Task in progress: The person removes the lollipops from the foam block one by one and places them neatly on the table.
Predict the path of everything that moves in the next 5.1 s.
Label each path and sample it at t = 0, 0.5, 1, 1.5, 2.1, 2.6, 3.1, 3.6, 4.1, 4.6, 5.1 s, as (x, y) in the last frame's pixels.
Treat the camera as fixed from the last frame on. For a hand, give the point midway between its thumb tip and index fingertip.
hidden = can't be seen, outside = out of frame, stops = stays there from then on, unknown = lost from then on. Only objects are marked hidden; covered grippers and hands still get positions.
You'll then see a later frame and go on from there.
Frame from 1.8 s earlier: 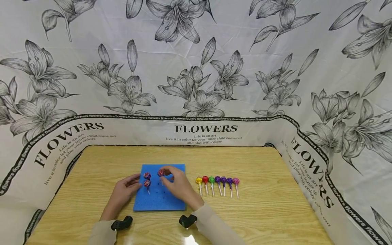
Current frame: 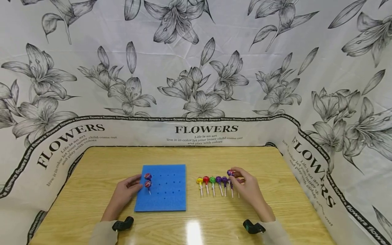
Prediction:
purple-wrapped lollipop: (230, 173) (238, 175) (241, 177) (244, 179) (243, 180) stops
right hand: (236, 172) (243, 175) (246, 175) (249, 178) (249, 180) (249, 180) (248, 180) (248, 180) (250, 180) (253, 177) (242, 170)

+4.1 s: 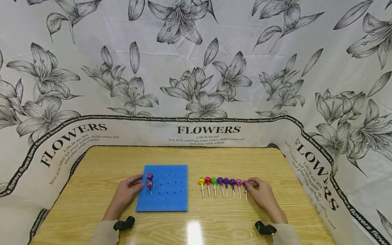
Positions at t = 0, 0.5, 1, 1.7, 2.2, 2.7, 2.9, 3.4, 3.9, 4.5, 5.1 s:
right hand: (252, 181) (255, 178) (244, 171) (219, 170) (199, 177) (185, 181) (180, 181) (167, 182) (160, 183) (155, 184) (155, 183)

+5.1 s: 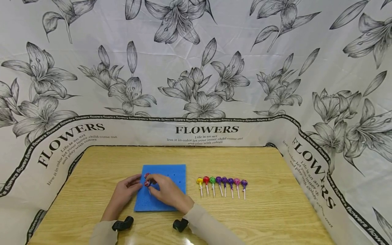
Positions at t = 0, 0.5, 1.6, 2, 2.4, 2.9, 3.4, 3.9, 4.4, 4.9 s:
purple-wrapped lollipop: (147, 184) (161, 178) (228, 180) (241, 182) (249, 182) stops
right hand: (154, 183) (167, 178) (234, 180) (247, 181) (254, 181) (257, 182) (255, 182) (255, 182) (257, 181) (261, 180)

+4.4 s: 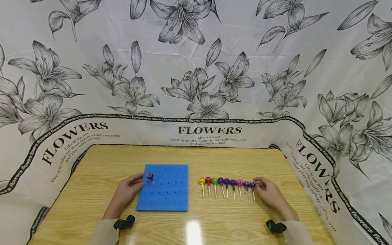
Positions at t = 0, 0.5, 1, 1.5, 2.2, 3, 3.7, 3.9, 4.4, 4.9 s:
right hand: (260, 183) (264, 182) (258, 174) (239, 169) (211, 169) (174, 180) (163, 176) (162, 177) (160, 177) (157, 178)

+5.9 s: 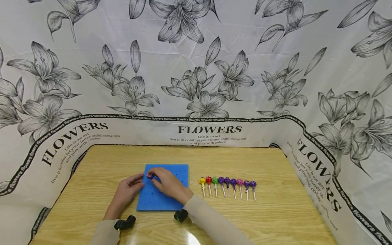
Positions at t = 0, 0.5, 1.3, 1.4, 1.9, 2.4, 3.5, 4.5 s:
purple-wrapped lollipop: (150, 176) (150, 175) (160, 169) (164, 171) (185, 175) (212, 174) (254, 172) (261, 183)
right hand: (156, 176) (156, 176) (166, 168) (170, 171) (190, 175) (216, 173) (259, 172) (266, 183)

